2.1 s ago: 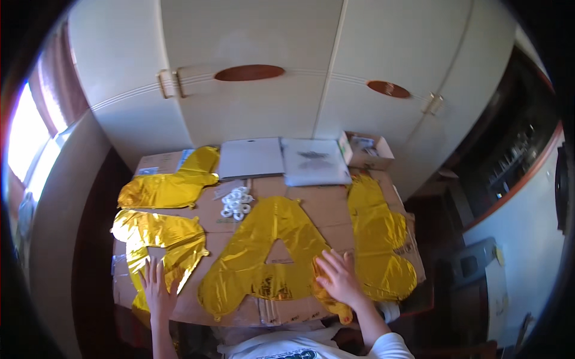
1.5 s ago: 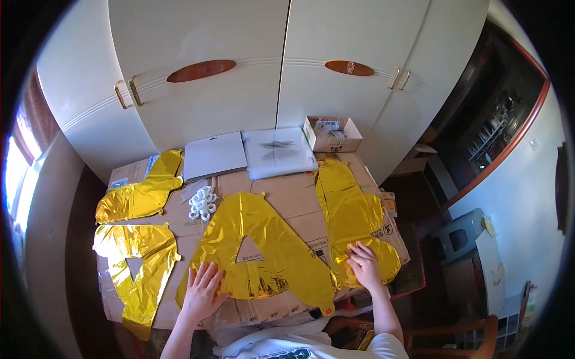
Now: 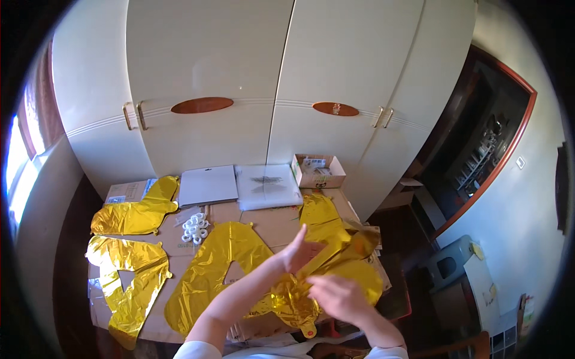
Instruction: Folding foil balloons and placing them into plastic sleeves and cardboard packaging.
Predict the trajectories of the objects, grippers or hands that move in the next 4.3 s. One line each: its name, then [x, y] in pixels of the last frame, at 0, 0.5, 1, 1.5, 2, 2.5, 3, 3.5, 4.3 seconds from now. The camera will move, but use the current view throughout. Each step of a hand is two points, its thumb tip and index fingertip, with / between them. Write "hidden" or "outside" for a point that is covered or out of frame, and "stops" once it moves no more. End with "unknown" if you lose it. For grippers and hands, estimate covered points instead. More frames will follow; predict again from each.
gold foil letter B balloon: [325, 260] [277, 292] [251, 286] [255, 283] stops
left hand: [306, 225]/[326, 245] [282, 263]/[278, 252] [225, 258]/[206, 231] [248, 281]/[242, 254] [245, 281]/[242, 255] [245, 280]/[241, 253] [220, 255]/[213, 236] [158, 228]/[155, 230] [149, 230]/[150, 225]
right hand: [312, 294]/[313, 290] [265, 333]/[263, 331] [240, 339]/[242, 333] [283, 283]/[285, 265] [287, 274]/[284, 256] [287, 272]/[283, 255] [285, 272]/[277, 255] [216, 266]/[206, 255] [162, 232]/[162, 228]

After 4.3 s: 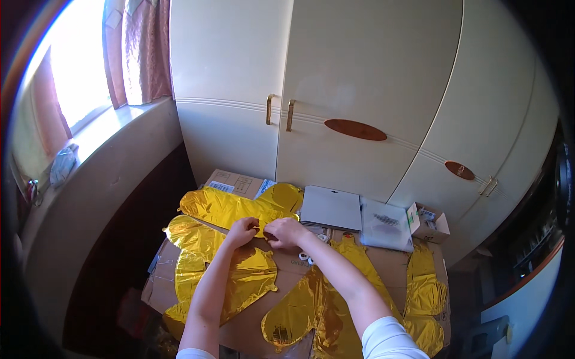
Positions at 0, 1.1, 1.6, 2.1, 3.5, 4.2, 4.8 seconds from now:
gold foil letter L balloon: [243, 209] [246, 208] [246, 207] [247, 205] [252, 184] [238, 177] [334, 220]
left hand: [255, 229]/[257, 225] [257, 224]/[255, 223] [251, 217]/[248, 214] [252, 226]/[256, 226] [216, 171]/[215, 168] [194, 136]/[196, 130] [305, 195]/[303, 185]
right hand: [271, 238]/[272, 234] [267, 217]/[269, 214] [265, 237]/[269, 232] [264, 230]/[265, 229] [265, 234]/[275, 215] [278, 208]/[306, 183] [413, 230]/[414, 224]

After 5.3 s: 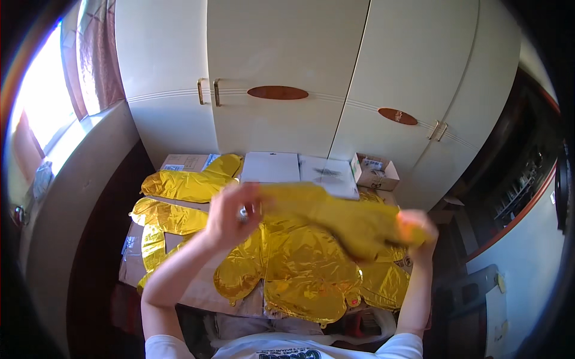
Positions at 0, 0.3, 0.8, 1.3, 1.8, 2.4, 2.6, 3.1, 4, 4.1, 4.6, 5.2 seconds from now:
gold foil letter L balloon: [323, 214] [304, 257] [300, 259] [299, 263] [300, 266] [298, 263] [300, 263] [298, 262] [300, 263] [299, 262] [300, 264] [304, 267]
left hand: [255, 205]/[262, 190] [271, 281]/[277, 275] [269, 288]/[277, 282] [263, 293]/[272, 286] [295, 279]/[298, 252] [296, 272]/[296, 241] [297, 272]/[297, 240] [295, 273]/[288, 242] [301, 262]/[301, 247] [300, 263]/[301, 251] stops
right hand: [405, 227]/[400, 221] [371, 288]/[361, 280] [363, 294]/[355, 287] [360, 295]/[353, 290] [353, 267]/[350, 262] [313, 247]/[322, 237] [314, 255]/[315, 244] [307, 255]/[306, 246] [307, 265]/[303, 235] [307, 265]/[303, 234] [316, 266]/[319, 238] [351, 319]/[350, 326]

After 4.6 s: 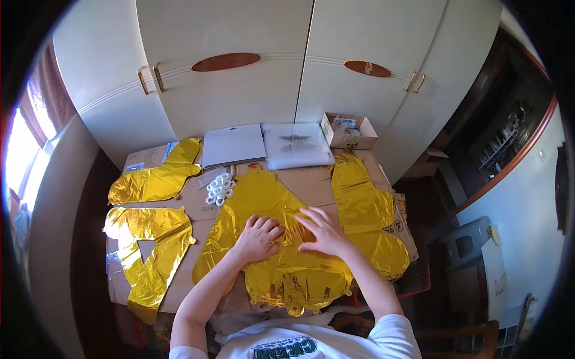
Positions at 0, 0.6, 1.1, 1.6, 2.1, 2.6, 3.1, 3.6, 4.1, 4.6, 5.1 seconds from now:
left hand: [278, 244]/[281, 227] [277, 245]/[282, 229] [278, 245]/[282, 229] [284, 251]/[282, 229] [283, 251]/[283, 228] [286, 258]/[282, 229] stops
right hand: [300, 247]/[298, 215] [346, 298]/[347, 305] [321, 295]/[324, 289] [323, 297]/[328, 284] [278, 303]/[274, 280] [264, 315]/[264, 289] [301, 286]/[298, 270] [295, 287]/[291, 270] [292, 284]/[288, 268] [294, 283]/[292, 266] [298, 285]/[297, 265]

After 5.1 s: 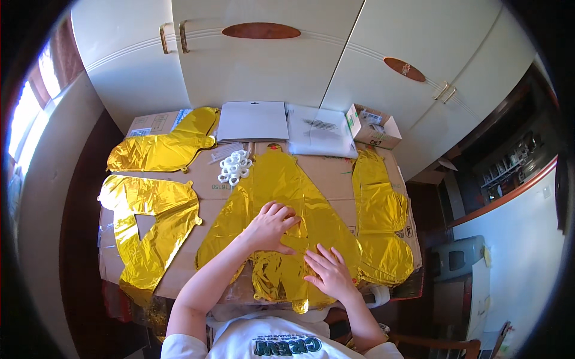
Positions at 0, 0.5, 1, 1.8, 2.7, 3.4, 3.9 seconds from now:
right hand: [304, 278]/[306, 257] [304, 289]/[308, 251] [306, 296]/[308, 253] [344, 293]/[349, 294] [287, 306]/[288, 301] [303, 284]/[304, 270] [303, 288]/[302, 265]

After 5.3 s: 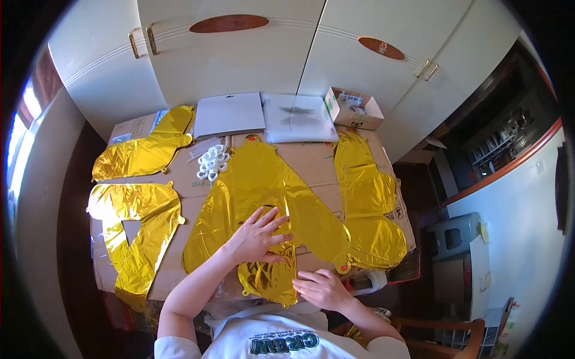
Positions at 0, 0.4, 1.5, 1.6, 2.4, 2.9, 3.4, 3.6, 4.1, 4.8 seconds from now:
right hand: [302, 293]/[297, 287] [302, 297]/[298, 293] [293, 263]/[293, 249] [293, 264]/[293, 249] [292, 264]/[295, 242] [293, 266]/[295, 252] [297, 285]/[294, 276] [300, 290]/[296, 282] [300, 296]/[297, 293] [320, 272]/[318, 262]

